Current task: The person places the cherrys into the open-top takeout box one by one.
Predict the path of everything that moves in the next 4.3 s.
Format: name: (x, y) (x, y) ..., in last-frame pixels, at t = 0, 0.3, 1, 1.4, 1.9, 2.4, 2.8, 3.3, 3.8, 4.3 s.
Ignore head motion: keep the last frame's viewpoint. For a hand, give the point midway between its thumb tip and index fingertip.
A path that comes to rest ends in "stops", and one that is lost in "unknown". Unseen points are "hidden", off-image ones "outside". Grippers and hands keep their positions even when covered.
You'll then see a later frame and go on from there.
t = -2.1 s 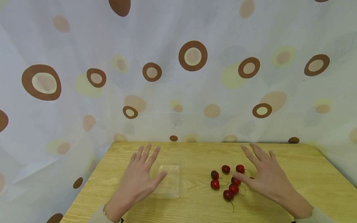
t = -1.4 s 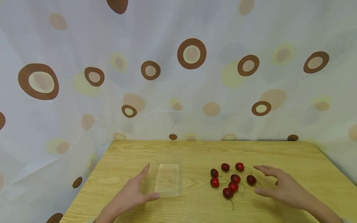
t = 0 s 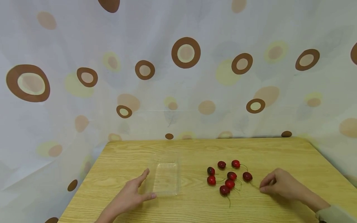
dark red cherry: (247, 177) (247, 177) (247, 178) (247, 178) (243, 175) (222, 159) (200, 156) (178, 156) (165, 158) (162, 159)
right hand: (261, 185) (258, 186) (260, 178) (260, 177) (257, 171) (237, 156) (216, 153) (194, 152) (180, 154) (176, 155)

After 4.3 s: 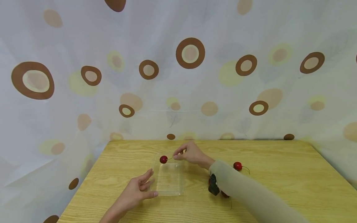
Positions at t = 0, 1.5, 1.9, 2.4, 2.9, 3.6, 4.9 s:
bright red cherry: (238, 166) (238, 166) (238, 166) (238, 166) (239, 166) (238, 167) (229, 158)
right hand: (178, 155) (207, 146) (245, 156) (251, 169) (250, 168) (248, 166) (239, 153)

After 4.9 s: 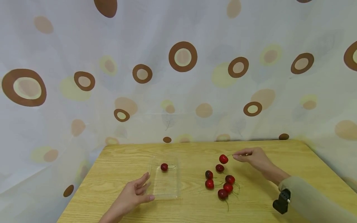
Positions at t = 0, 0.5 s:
bright red cherry: (224, 159) (204, 155)
right hand: (235, 154) (217, 150)

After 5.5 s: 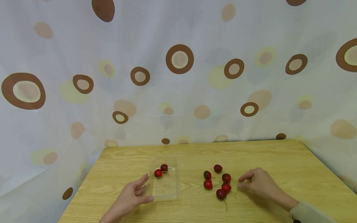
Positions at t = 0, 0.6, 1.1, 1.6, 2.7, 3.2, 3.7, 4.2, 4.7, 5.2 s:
red cherry with dark patch: (226, 178) (227, 178) (227, 179) (227, 179) (215, 169) (197, 165) (179, 163) (167, 165) (165, 168) (165, 169)
right hand: (239, 182) (240, 176) (237, 174) (237, 174) (219, 161) (203, 157) (185, 155) (173, 156) (170, 159) (169, 160)

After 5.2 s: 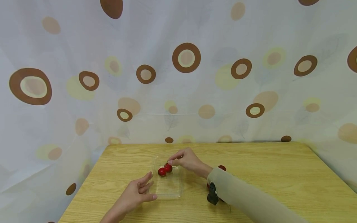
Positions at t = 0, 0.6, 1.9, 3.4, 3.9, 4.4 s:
dark red cherry: (223, 168) (223, 168) (223, 168) (221, 169) (218, 167) (211, 160)
right hand: (173, 160) (183, 153) (234, 174) (234, 168) (232, 164) (225, 157)

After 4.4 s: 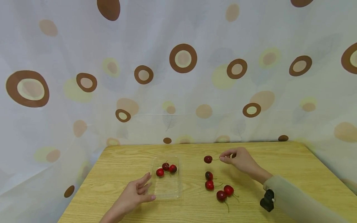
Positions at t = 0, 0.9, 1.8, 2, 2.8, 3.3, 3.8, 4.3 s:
dark red cherry: (208, 159) (177, 158) (164, 167) (163, 168) (163, 176) stops
right hand: (222, 156) (193, 154) (178, 160) (177, 162) (175, 167) (191, 158) (223, 165) (222, 176)

